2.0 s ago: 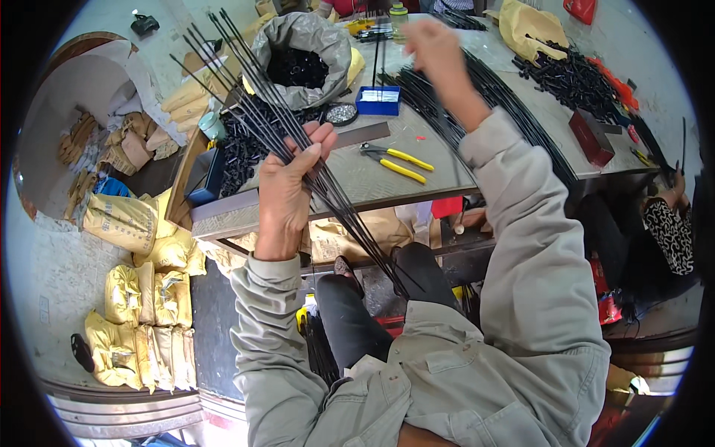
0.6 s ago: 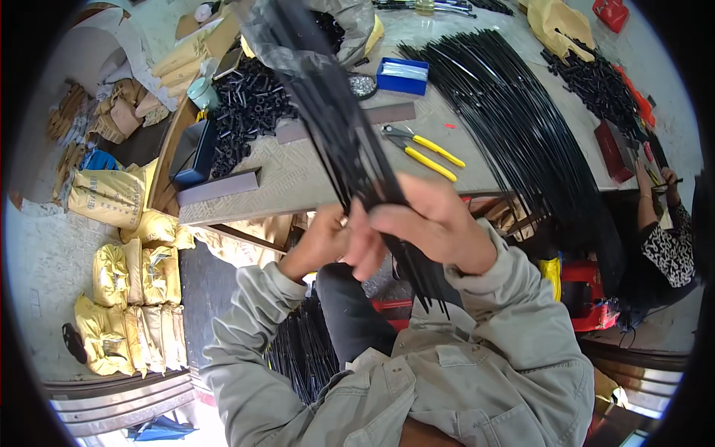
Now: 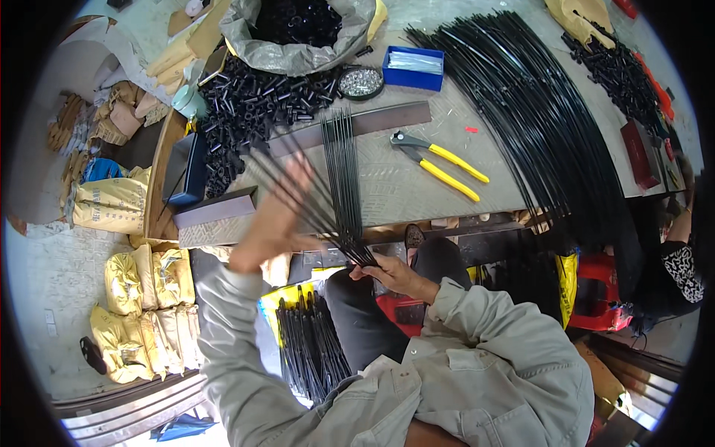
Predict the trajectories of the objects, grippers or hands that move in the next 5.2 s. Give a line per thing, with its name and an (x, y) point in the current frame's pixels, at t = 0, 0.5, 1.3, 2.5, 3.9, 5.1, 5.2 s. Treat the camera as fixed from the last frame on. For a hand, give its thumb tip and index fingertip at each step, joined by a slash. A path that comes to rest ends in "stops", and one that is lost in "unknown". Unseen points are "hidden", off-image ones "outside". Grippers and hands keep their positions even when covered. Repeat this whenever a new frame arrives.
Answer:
bundle of black umbrella ribs: (350, 218) (354, 211) (352, 213) (352, 218) (352, 229) (357, 239) (357, 239)
left hand: (319, 230)/(314, 169) (370, 234)/(363, 180) (344, 215)/(363, 180) (340, 211)/(357, 175) (374, 247)/(360, 183) (378, 260)/(361, 194) unknown
right hand: (365, 269)/(354, 264) (395, 257)/(386, 240) (411, 57)/(413, 57) (365, 98)/(362, 98) (410, 61)/(411, 59) (361, 108)/(358, 112) (358, 109)/(354, 112)

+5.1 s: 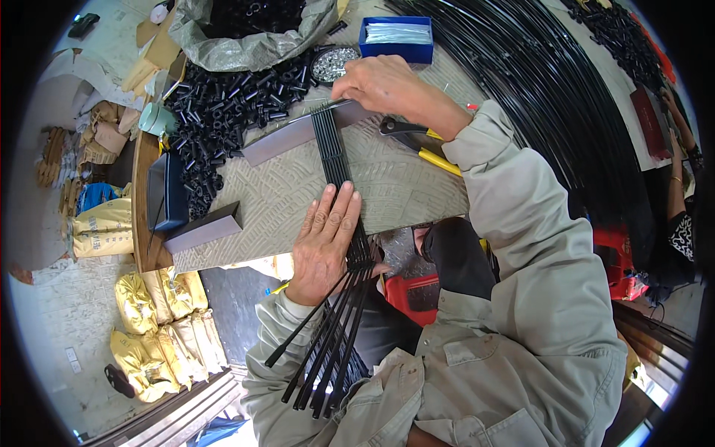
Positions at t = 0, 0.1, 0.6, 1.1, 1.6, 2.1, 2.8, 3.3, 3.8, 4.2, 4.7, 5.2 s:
bundle of black umbrella ribs: (357, 246) (358, 245) (360, 243) (360, 245) (360, 246) (360, 242) (353, 205) (345, 325) (353, 318) (347, 309) (341, 321) (355, 318)
thin silver tie wire: (333, 105) (331, 106) (325, 108) (327, 108) (331, 105) (315, 107) (307, 99) hidden hidden hidden hidden hidden
thin silver tie wire: hidden hidden hidden hidden hidden hidden hidden (339, 283) (347, 303) (342, 315) (301, 351) (305, 351)
right hand: (346, 92)/(342, 97) (343, 94)/(338, 97) (340, 92)/(332, 83) (339, 88)/(330, 81) (350, 89)/(349, 87) (356, 59)/(357, 55) (404, 17)/(394, 14) (407, 272)/(366, 290) (406, 288)/(366, 311) (398, 294)/(372, 327) (362, 307)/(299, 368) (340, 338)/(305, 347)

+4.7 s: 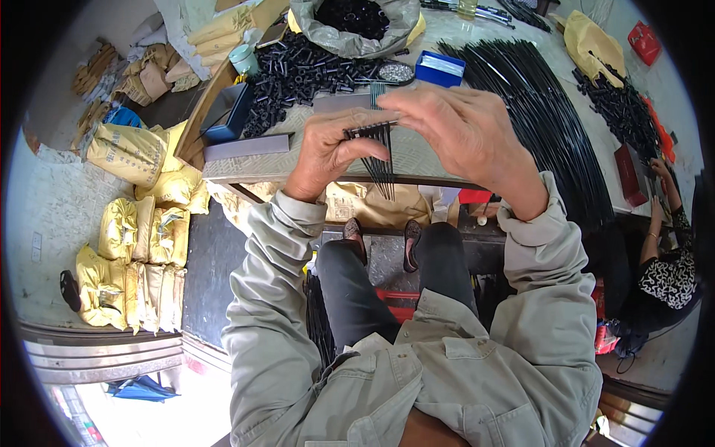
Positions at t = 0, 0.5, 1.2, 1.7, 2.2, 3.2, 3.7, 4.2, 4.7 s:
bundle of black umbrella ribs: (379, 165) (386, 171) (391, 164) (387, 169) (435, 248) (377, 263) (384, 271) (382, 250) (381, 245)
thin silver tie wire: hidden hidden hidden hidden hidden hidden (373, 231) (374, 218) (374, 214)
thin silver tie wire: (374, 125) (375, 128) (358, 133) hidden hidden hidden (372, 224) (369, 214) (368, 210)
left hand: (386, 159)/(389, 122) (395, 163)/(393, 129) (381, 151)/(379, 133) (393, 193)/(398, 152) (369, 220)/(347, 192) (377, 265)/(383, 264) (387, 240)/(393, 236) (380, 220)/(387, 225) (379, 216)/(388, 222)
right hand: (411, 118)/(394, 94) (394, 133)/(385, 111) (396, 133)/(389, 121) (421, 191)/(419, 175) (551, 344)/(557, 322) (392, 312)/(384, 304) (373, 171)/(353, 173) (362, 34)/(355, 23) (355, 39)/(347, 29)

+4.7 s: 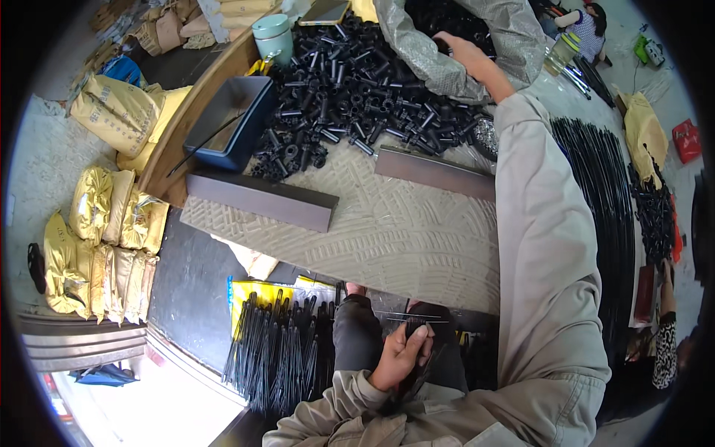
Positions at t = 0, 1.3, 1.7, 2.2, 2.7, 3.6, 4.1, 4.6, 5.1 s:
bundle of black umbrella ribs: (418, 363) (414, 399) (409, 395) (412, 399) (436, 430) (450, 446) (447, 444) (444, 443) (441, 440)
thin silver tie wire: (417, 321) hidden hidden hidden (456, 381) (466, 407) (464, 398) (458, 397) (452, 397)
thin silver tie wire: (410, 314) (424, 347) (419, 340) (438, 357) (457, 374) (464, 404) (462, 395) (455, 393) (453, 392)
small black plastic umbrella notch: hidden hidden (308, 150) (396, 176) (459, 371) (461, 403) (456, 402) (443, 391) (434, 391)
black plastic umbrella runner tube: hidden hidden hidden (445, 198) (495, 352) (489, 373) (481, 373) (504, 364) (491, 396)
left hand: (423, 328)/(430, 333) (428, 353)/(435, 359) (425, 351)/(432, 357) (428, 359)/(435, 363) (438, 385)/(450, 377) (454, 418)/(450, 397) (453, 411)/(446, 392) (448, 411)/(440, 391) (436, 409)/(429, 392)
right hand: (440, 57)/(432, 39) (332, 114)/(328, 112) (321, 156)/(308, 146) (400, 188)/(388, 163) (465, 370)/(456, 354) (461, 399)/(464, 385) (450, 398)/(463, 383) (472, 391)/(467, 382) (469, 397)/(468, 383)

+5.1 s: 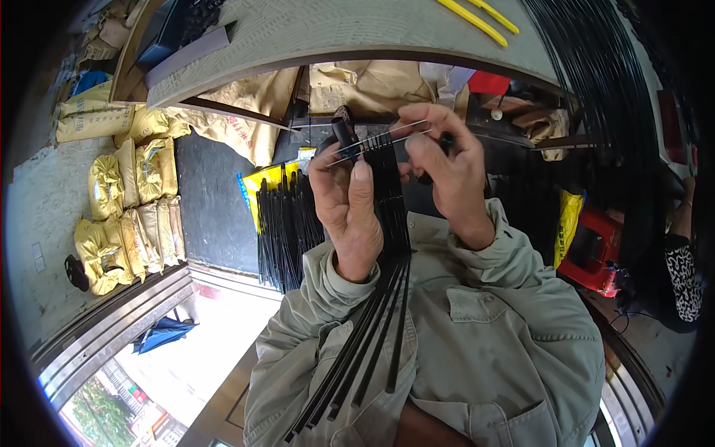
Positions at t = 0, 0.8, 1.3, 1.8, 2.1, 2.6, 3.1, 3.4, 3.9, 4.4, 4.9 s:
bundle of black umbrella ribs: (391, 229) (387, 244) (391, 244) (393, 248) (391, 248) (383, 254) (380, 252) (383, 252) (383, 252) (378, 254) (386, 247)
thin silver tie wire: (378, 146) (362, 162) (366, 166) (351, 174) (394, 165) (390, 168) (381, 165) (382, 162) (382, 162) (365, 165) (347, 166)
thin silver tie wire: (374, 137) (358, 155) (363, 162) (351, 166) (391, 160) (385, 163) (377, 161) (377, 157) (378, 158) (362, 159) (342, 158)
small black plastic umbrella notch: (345, 137) (330, 155) (329, 160) (331, 162) (377, 151) (374, 159) (369, 161) (367, 159) (367, 161) hidden hidden
black plastic umbrella runner tube: (442, 145) (405, 182) (408, 189) (401, 176) (486, 105) (359, 109) (347, 115) (351, 114) (346, 122) (342, 120) (296, 136)
left hand: (360, 167)/(344, 144) (338, 182)/(325, 161) (332, 184)/(330, 157) (335, 190)/(333, 159) (371, 174)/(373, 145) (375, 179)/(370, 157) (368, 175)/(361, 145) (367, 172)/(360, 143) (369, 171)/(359, 142) (347, 180)/(343, 151) (307, 189)/(326, 155)
right hand: (402, 143)/(397, 126) (358, 185)/(359, 169) (362, 194)/(363, 173) (359, 197)/(355, 175) (503, 60)/(447, 51) (357, 139)/(326, 86) (358, 138)/(315, 76) (363, 133)/(322, 79) (363, 138)/(317, 88) (366, 155)/(375, 64) (352, 183)/(353, 181)

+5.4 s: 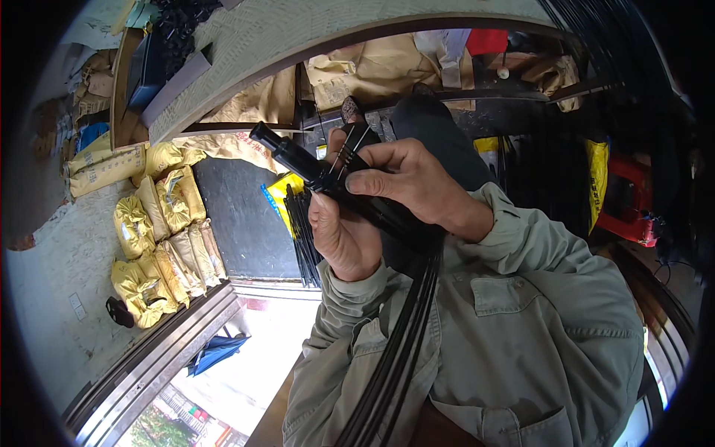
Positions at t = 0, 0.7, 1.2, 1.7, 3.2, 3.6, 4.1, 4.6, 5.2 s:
bundle of black umbrella ribs: (416, 237) (312, 217) (312, 239) (323, 238) (320, 240) (314, 247) (312, 269) (313, 259) (340, 254)
thin silver tie wire: (350, 162) (336, 179) hidden hidden (314, 213) (314, 227) (330, 245) (335, 233) (364, 219)
thin silver tie wire: (340, 153) (329, 174) (290, 206) hidden (311, 209) (309, 224) (330, 232) (331, 220) (364, 212)
black plastic umbrella runner tube: (288, 153) (254, 171) (245, 208) (249, 204) (259, 220) (260, 246) (276, 270) (290, 259) (335, 234)
left hand: (312, 194)/(329, 144) (302, 203)/(265, 179) (272, 234)/(263, 211) (281, 230)/(265, 202) (273, 244)/(281, 203) (279, 260)/(296, 213) (298, 287)/(314, 233) (315, 266)/(318, 218) (377, 217)/(349, 211)
right hand: (352, 183)/(347, 183) (321, 195)/(317, 169) (307, 219)/(307, 202) (311, 218)/(313, 206) (320, 229)/(321, 213) (322, 241)/(324, 224) (336, 254)/(332, 213) (342, 239)/(340, 212) (397, 208)/(386, 178)

